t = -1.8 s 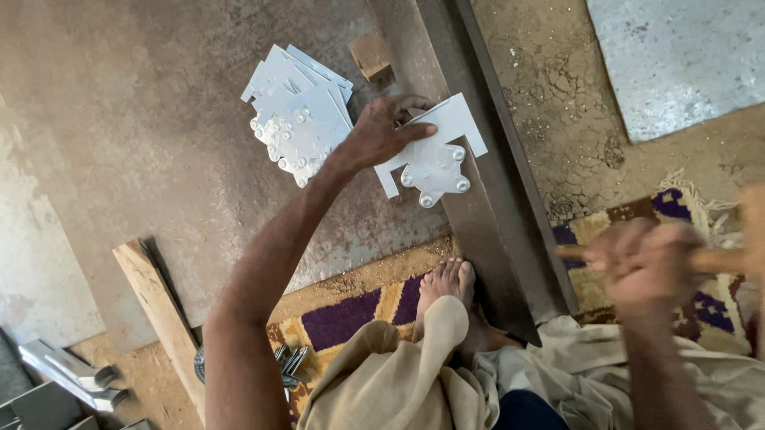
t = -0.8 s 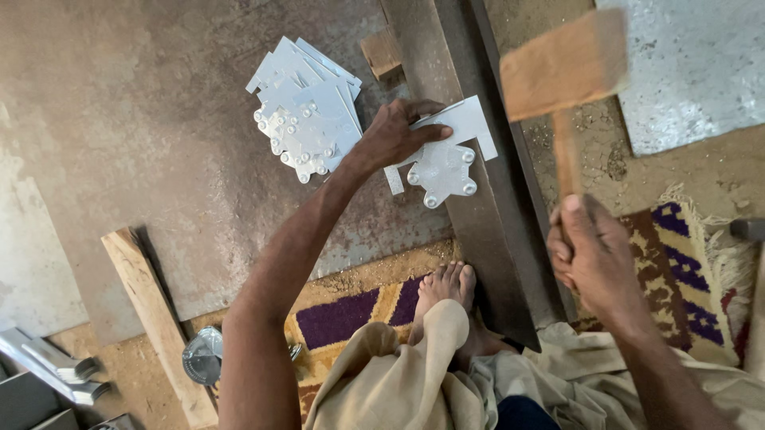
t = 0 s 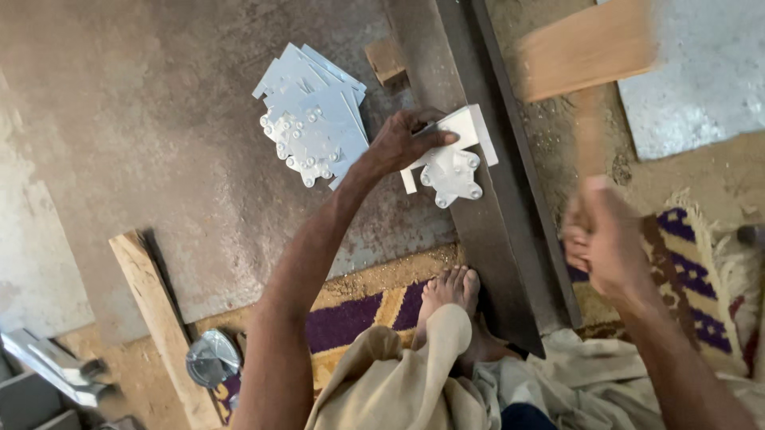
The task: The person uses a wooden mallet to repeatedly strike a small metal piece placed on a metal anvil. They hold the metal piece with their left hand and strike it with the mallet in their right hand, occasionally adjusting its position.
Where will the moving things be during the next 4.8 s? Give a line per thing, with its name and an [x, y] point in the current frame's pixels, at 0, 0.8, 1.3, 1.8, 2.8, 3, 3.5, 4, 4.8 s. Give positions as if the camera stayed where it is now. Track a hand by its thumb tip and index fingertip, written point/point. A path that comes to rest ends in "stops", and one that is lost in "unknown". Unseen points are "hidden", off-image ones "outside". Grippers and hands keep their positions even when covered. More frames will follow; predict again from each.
wooden mallet: [588, 69] [586, 99] [565, 139] outside [569, 96] [524, 105] [553, 76] [630, 63] [528, 112]
silver sheet-metal cutout with star-shaped lobe: [451, 155] [448, 156] [423, 105] [430, 110] stops
left hand: [452, 139]/[444, 131] [451, 138]/[438, 130] [434, 126]/[437, 116] [443, 130]/[438, 122] [445, 131]/[449, 124] [444, 130]/[447, 124] [445, 132]/[442, 127] [442, 134]/[444, 132] [397, 119]/[412, 122]
right hand: [596, 188]/[575, 223] [591, 217]/[593, 237] [565, 239]/[561, 258] [692, 230]/[637, 246] [588, 183]/[568, 219] [572, 182]/[556, 218] [588, 185]/[584, 215] [581, 178]/[561, 219] [556, 206]/[549, 243]

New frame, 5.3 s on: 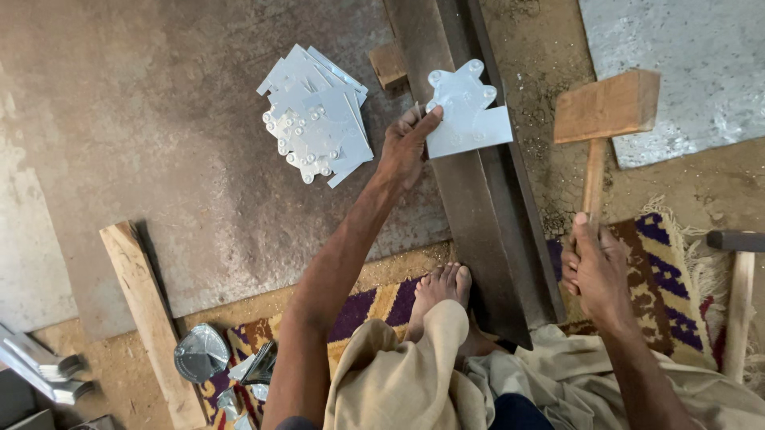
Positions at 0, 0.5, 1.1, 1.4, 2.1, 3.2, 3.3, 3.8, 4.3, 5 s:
wooden mallet: [604, 119] [579, 119] [576, 108] [571, 86] [543, 31] [531, 93] [563, 79] [536, 113] [619, 75] [640, 30]
left hand: [437, 112]/[441, 110] [438, 112]/[440, 114] [440, 116]/[440, 120] [441, 117]/[441, 121] [441, 116]/[439, 124] [443, 118]/[442, 123] [442, 118]/[441, 121] [445, 117]/[444, 122] [446, 116]/[445, 120] [447, 124]/[445, 127]
right hand: [578, 220]/[570, 245] [567, 219]/[558, 247] [564, 215]/[555, 243] [563, 204]/[553, 233] [556, 161]/[546, 179] [555, 207]/[550, 233] [582, 217]/[566, 239] [574, 236]/[569, 251] [594, 227]/[575, 238] [600, 198]/[587, 221]

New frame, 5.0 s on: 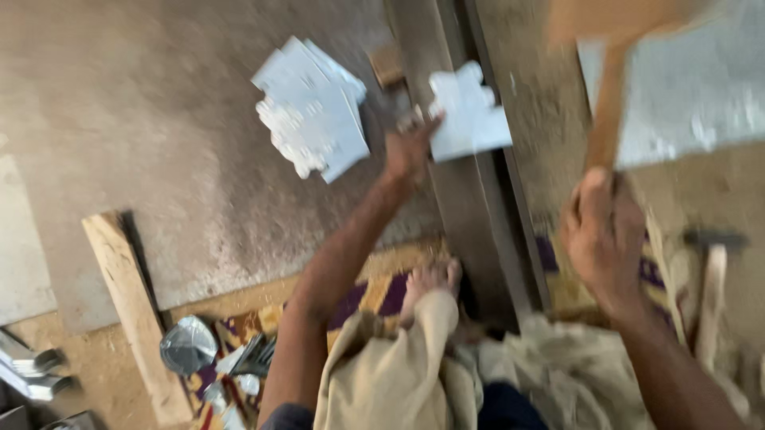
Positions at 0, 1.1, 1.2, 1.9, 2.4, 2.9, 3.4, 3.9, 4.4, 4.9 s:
wooden mallet: [622, 33] [585, 199] [585, 201] [585, 201] [587, 199] [567, 150] [586, 105] [556, 73] [552, 86] [491, 128]
silver sheet-metal cutout with star-shaped lobe: [466, 115] [347, 205] stops
silver sheet-metal cutout with star-shaped lobe: [320, 129] [320, 129] [320, 129] [365, 110] [445, 146] [437, 147] [438, 146] [442, 147] [443, 147] [440, 153]
silver sheet-metal cutout with star-shaped lobe: hidden hidden hidden [387, 120] [370, 109] stops
left hand: [441, 121]/[438, 124] [325, 152]/[327, 114] [331, 138]/[351, 113] [354, 80]/[347, 78] [437, 127]/[436, 107] [437, 131]/[439, 108] [436, 132]/[437, 110] [437, 129]/[434, 115] [441, 132]/[434, 125] [441, 131]/[433, 121]
right hand: [584, 189]/[572, 213] [560, 270]/[566, 289] [560, 270]/[567, 289] [561, 270]/[565, 289] [580, 259]/[573, 281] [548, 243]/[546, 254] [541, 208]/[533, 223] [565, 184]/[545, 213] [558, 179]/[541, 211] [548, 214]/[556, 209]

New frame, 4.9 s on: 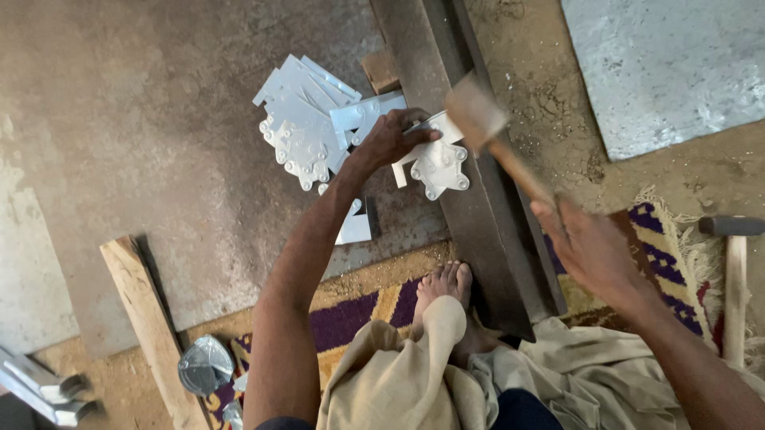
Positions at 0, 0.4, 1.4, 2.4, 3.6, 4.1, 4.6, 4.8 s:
wooden mallet: [486, 129] [565, 137] [518, 109] [695, 68] [523, 110] [506, 124] [534, 117] [554, 125]
silver sheet-metal cutout with star-shaped lobe: [438, 158] [438, 105] [424, 122] [425, 123] [425, 124] [424, 126] [442, 124] [455, 124]
left hand: [438, 135]/[430, 125] [424, 118]/[425, 114] [433, 140]/[427, 135] [432, 140]/[434, 144] [431, 145]/[433, 149] [428, 152]/[437, 155] [407, 122]/[410, 117] [425, 124]/[422, 121]
right hand: [552, 211]/[560, 205] [572, 232]/[564, 247] [553, 203]/[541, 225] [578, 201]/[568, 201] [544, 185]/[535, 224] [535, 197]/[532, 234] [544, 215]/[539, 236] [554, 218]/[553, 240]

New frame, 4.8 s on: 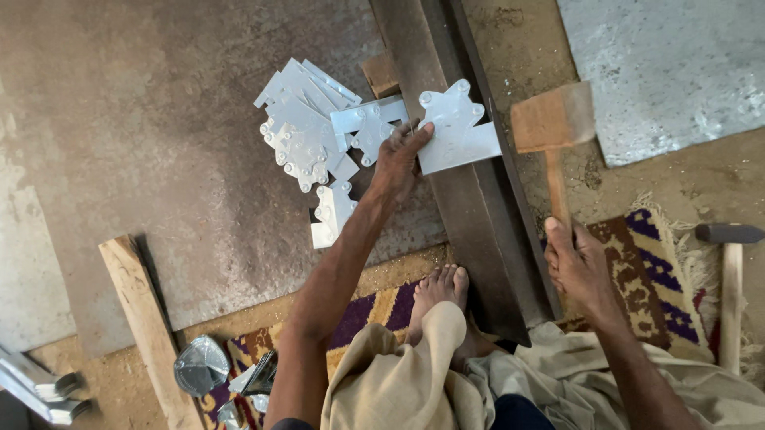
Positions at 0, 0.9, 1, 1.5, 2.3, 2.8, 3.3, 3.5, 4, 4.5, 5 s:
wooden mallet: [552, 131] [553, 89] [590, 59] [574, 42] [607, 71] [583, 98] [673, 112] [543, 73] [556, 126] [611, 206] [609, 205]
silver sheet-metal cutout with star-shaped lobe: [455, 129] [462, 129] [463, 129] [462, 131] [465, 133] [466, 134] [466, 135] [465, 132] [458, 144] [348, 233] [348, 233]
left hand: [425, 129]/[423, 125] [439, 128]/[439, 133] [438, 130]/[438, 134] [439, 130]/[439, 133] [439, 133]/[440, 137] [439, 130]/[440, 134] [442, 131]/[442, 136] [439, 128]/[439, 130] [430, 134]/[436, 141] [332, 218]/[295, 208] [375, 157]/[367, 93]
right hand: [552, 224]/[550, 246] [561, 204]/[547, 232] [585, 202]/[562, 224] [562, 167]/[551, 189] [603, 232]/[585, 257] [580, 243]/[571, 257] [568, 226]/[563, 241] [560, 217]/[558, 240] [567, 228]/[563, 252] [586, 278]/[599, 294] [584, 277]/[590, 291]

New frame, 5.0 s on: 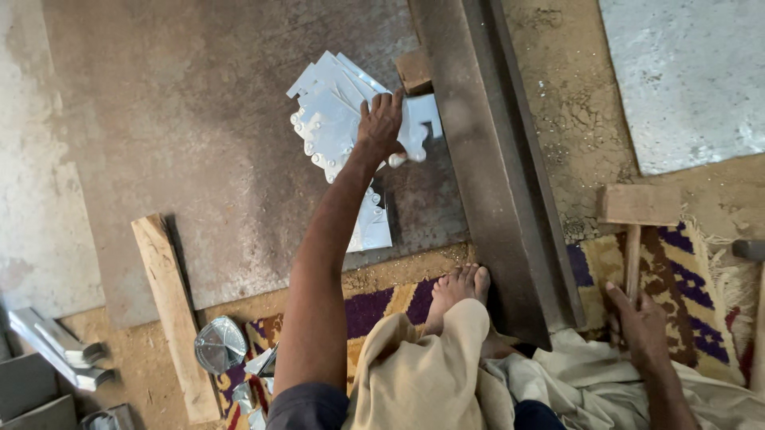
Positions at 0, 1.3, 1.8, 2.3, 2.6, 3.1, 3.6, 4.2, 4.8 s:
wooden mallet: [639, 216] [723, 107] [756, 92] [577, 103] [561, 127] [597, 114] [572, 135] [577, 167] [597, 107]
silver sheet-metal cutout with star-shaped lobe: [412, 125] [468, 166] [471, 165] [474, 166] [473, 167] [472, 166] [469, 168] [459, 122] [462, 126]
left hand: [403, 154]/[399, 91] [467, 150]/[469, 129] [469, 150]/[469, 134] [472, 147]/[466, 140] [472, 149]/[466, 140] [471, 149]/[464, 138] [468, 149]/[456, 138] [460, 139]/[462, 131] [463, 145]/[461, 139]
right hand: [609, 287]/[613, 302] [660, 270]/[626, 278] [621, 220]/[595, 237] [599, 201]/[578, 232] [583, 205]/[571, 242] [609, 234]/[615, 246] [581, 225]/[568, 254] [579, 249]/[575, 275] [607, 213]/[579, 233]

